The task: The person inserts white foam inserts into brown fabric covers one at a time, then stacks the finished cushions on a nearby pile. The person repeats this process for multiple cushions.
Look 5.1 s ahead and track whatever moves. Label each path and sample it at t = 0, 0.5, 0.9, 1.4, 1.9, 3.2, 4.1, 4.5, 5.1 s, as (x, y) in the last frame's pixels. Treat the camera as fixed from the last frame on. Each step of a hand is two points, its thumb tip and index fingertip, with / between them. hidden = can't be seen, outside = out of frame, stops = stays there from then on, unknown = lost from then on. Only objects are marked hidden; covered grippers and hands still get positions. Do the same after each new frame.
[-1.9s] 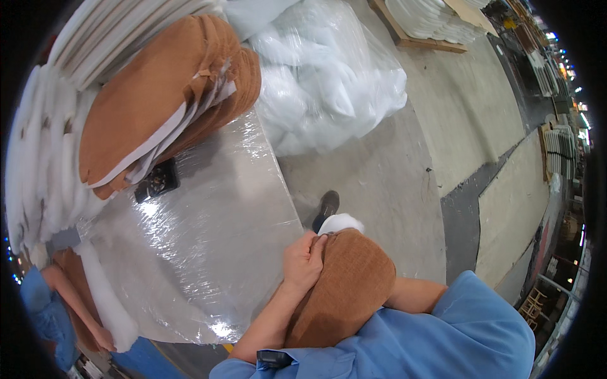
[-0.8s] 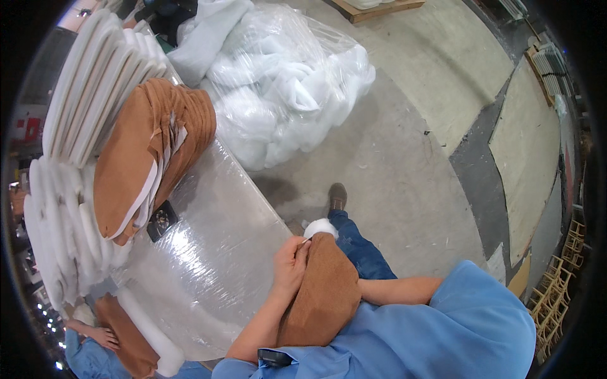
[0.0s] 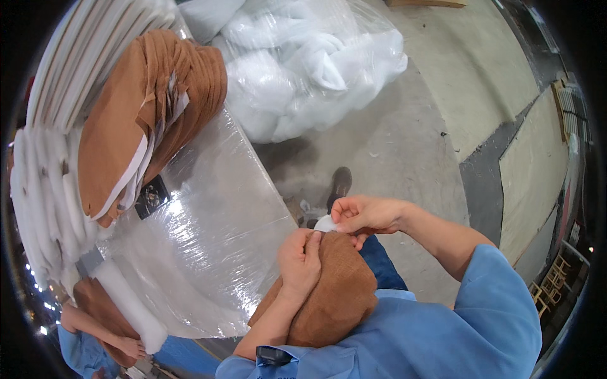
brown fabric cushion cover: (329, 289) (331, 297) (329, 304) (331, 301) (333, 306) (340, 316) (322, 310) (331, 299) (344, 293)
white foam insert: (326, 225) (317, 236) (314, 239) (325, 234) (326, 244) (346, 256) (321, 246) (332, 237) (351, 234)
left hand: (317, 232)/(317, 236) (327, 250)/(320, 251) (337, 266)/(331, 259) (329, 250)/(324, 249) (333, 259)/(328, 258) (350, 271)/(345, 270) (318, 257)/(314, 257) (333, 245)/(329, 243) (347, 229)/(339, 239)
right hand: (336, 230)/(338, 223) (338, 240)/(325, 226) (342, 245)/(325, 253) (332, 227)/(324, 231) (341, 242)/(338, 242) (360, 257)/(361, 256) (327, 246)/(334, 244) (340, 232)/(346, 235) (351, 226)/(356, 233)

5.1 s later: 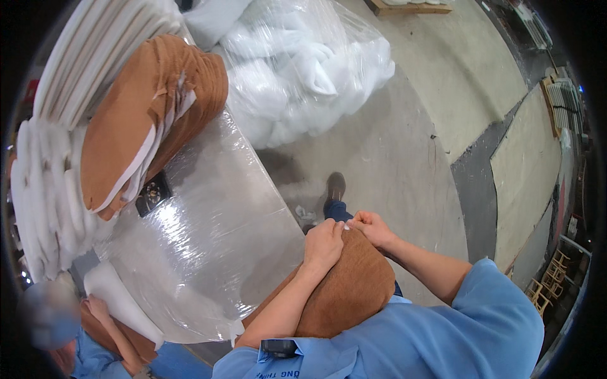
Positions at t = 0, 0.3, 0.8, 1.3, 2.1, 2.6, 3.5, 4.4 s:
brown fabric cushion cover: (341, 286) (339, 291) (333, 288) (334, 295) (322, 290) (327, 293) (326, 291) (314, 294)
left hand: (342, 222)/(334, 233) (343, 224)/(335, 234) (341, 228)/(332, 236) (343, 228)/(336, 236) (349, 218)/(341, 223) (353, 210)/(348, 214) (339, 226)/(335, 220) (375, 237)/(374, 235)
right hand: (346, 221)/(351, 227) (341, 230)/(345, 237) (346, 225)/(350, 232) (341, 238)/(338, 242) (345, 244)/(329, 247) (343, 243)/(329, 248) (344, 233)/(341, 241) (334, 241)/(326, 243)

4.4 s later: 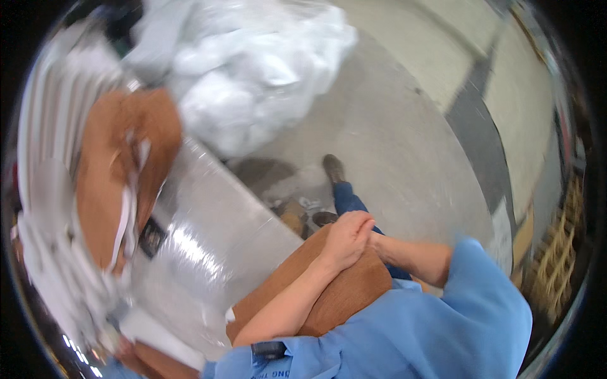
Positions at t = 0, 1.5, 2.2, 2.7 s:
brown fabric cushion cover: (322, 292) (307, 299) (304, 291) (229, 295)
left hand: (371, 223)/(370, 221) (230, 321)/(249, 315) (245, 306)/(257, 303) (224, 343)/(208, 325)
right hand: (334, 233)/(327, 236) (340, 232)/(351, 202) (335, 231)/(344, 224) (316, 244)/(313, 208)

